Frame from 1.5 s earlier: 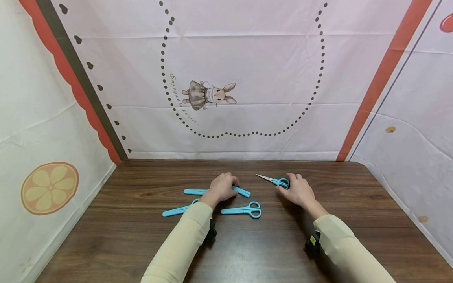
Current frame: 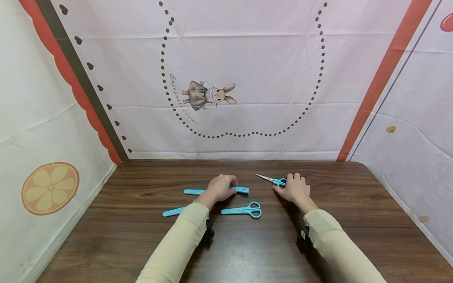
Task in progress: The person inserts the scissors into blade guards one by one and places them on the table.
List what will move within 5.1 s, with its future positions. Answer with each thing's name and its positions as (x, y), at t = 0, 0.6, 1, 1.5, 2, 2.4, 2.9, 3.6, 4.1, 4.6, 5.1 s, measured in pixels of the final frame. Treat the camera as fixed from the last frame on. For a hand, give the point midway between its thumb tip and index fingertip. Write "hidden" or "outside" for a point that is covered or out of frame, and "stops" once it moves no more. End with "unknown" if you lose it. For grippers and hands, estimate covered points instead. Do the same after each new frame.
light blue blade guard: (239, 189) (239, 188) (239, 188) (237, 188) (235, 189) (234, 189) (234, 189) (232, 190) (231, 191) (229, 192) (226, 193)
left hand: (234, 190) (235, 189) (235, 188) (233, 189) (231, 190) (230, 191) (230, 191) (227, 192) (226, 193) (225, 194) (222, 194)

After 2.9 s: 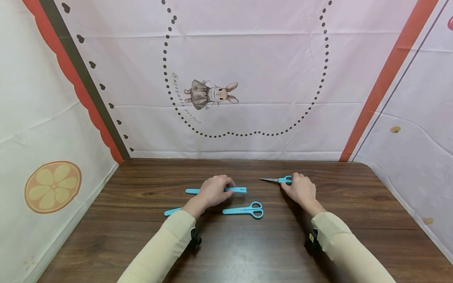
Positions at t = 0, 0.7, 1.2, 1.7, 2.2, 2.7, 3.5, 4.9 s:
light blue blade guard: (236, 189) (234, 190) (233, 191) (231, 192) (228, 193) (225, 192) (221, 194) (219, 197)
scissors with light blue handles: (279, 181) (279, 180) (279, 181) (278, 182) (276, 185) (272, 186) (266, 189) (258, 194)
left hand: (231, 191) (229, 192) (228, 192) (227, 194) (224, 194) (220, 194) (216, 197) (215, 198)
right hand: (287, 183) (288, 181) (287, 182) (286, 183) (283, 185) (279, 186) (273, 189) (265, 194)

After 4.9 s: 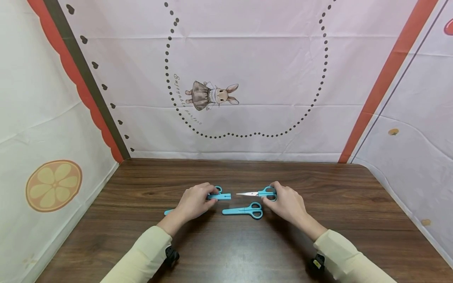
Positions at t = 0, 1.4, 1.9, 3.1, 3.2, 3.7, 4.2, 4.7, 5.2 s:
light blue blade guard: (219, 197) (222, 196) (223, 196) (228, 196) stops
left hand: (215, 198) (217, 197) (217, 197) (223, 197) (223, 197) stops
right hand: (265, 194) (260, 195) (258, 194) (254, 194) stops

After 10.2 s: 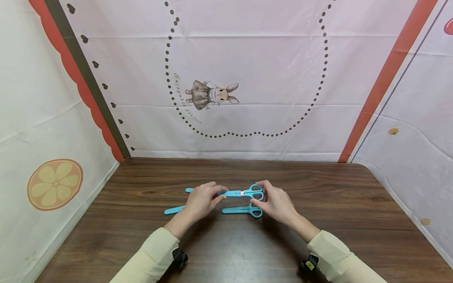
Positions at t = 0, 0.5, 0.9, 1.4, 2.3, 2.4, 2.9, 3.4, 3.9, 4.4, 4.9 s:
light blue blade guard: (230, 193) (231, 193) (232, 192) (234, 192) (236, 192) (236, 192) (236, 192) (237, 193) (239, 192) stops
left hand: (224, 195) (225, 194) (226, 194) (228, 194) (228, 193) (228, 193) (228, 194) (229, 195) (230, 193) (231, 191) (232, 190)

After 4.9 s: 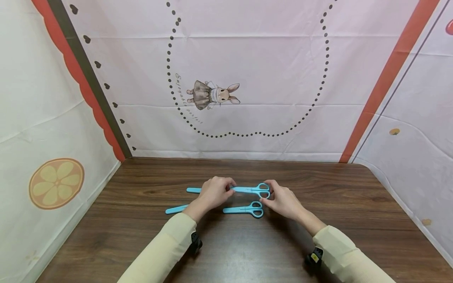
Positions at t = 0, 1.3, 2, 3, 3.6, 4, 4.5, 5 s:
scissors with light blue handles: (256, 190) (260, 192) (262, 191) (263, 193) stops
right hand: (260, 192) (264, 194) (266, 193) stops

